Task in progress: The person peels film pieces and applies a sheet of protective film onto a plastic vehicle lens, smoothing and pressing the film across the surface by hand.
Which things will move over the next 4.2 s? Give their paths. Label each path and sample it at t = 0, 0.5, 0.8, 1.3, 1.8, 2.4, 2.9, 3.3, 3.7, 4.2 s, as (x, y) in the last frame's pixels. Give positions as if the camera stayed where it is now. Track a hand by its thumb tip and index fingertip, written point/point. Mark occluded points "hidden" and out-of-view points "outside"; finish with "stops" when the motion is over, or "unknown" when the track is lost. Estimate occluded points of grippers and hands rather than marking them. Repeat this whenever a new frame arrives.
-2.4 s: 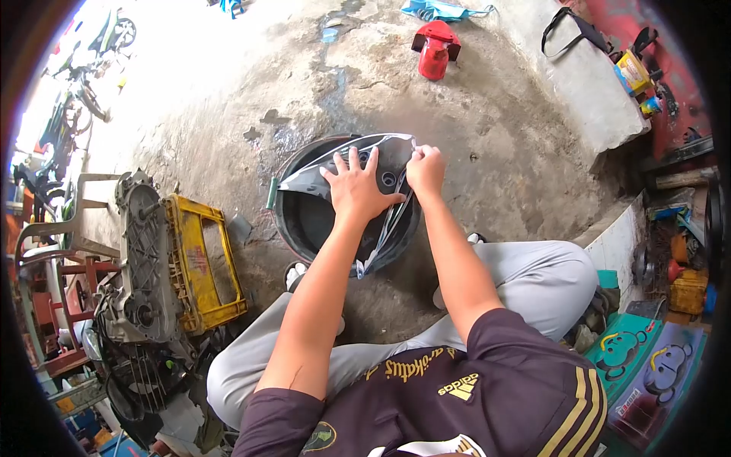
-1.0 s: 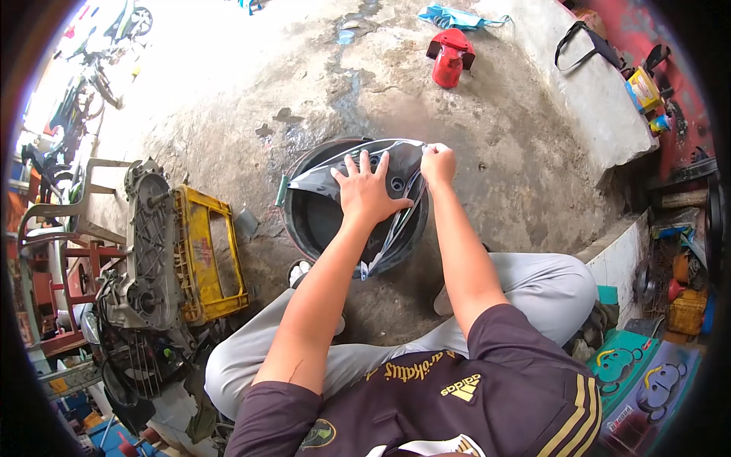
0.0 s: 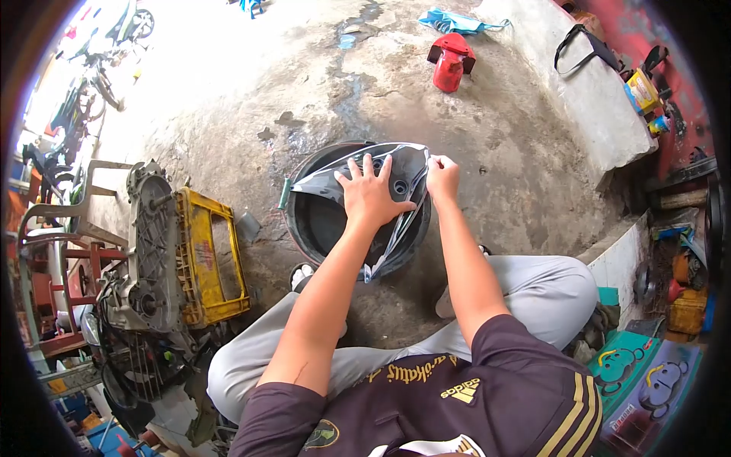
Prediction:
right hand: (431, 158)/(429, 160) (432, 154)/(427, 155) (431, 161)/(429, 162) (431, 158)/(430, 158) (428, 156)/(428, 156) (431, 168)/(430, 165) (430, 174)/(430, 172) (430, 167)/(431, 166) stops

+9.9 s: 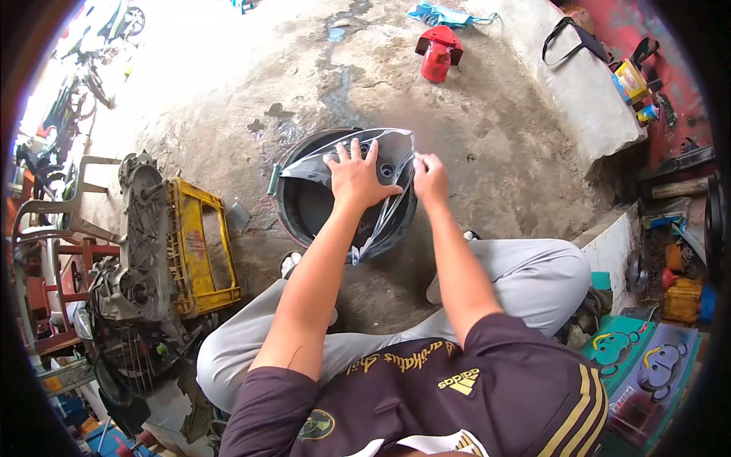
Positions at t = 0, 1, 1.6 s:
small whitish film piece: (418, 158) (417, 135) (416, 136)
right hand: (416, 161)/(416, 157) (415, 136)/(415, 133) (417, 135)/(415, 133)

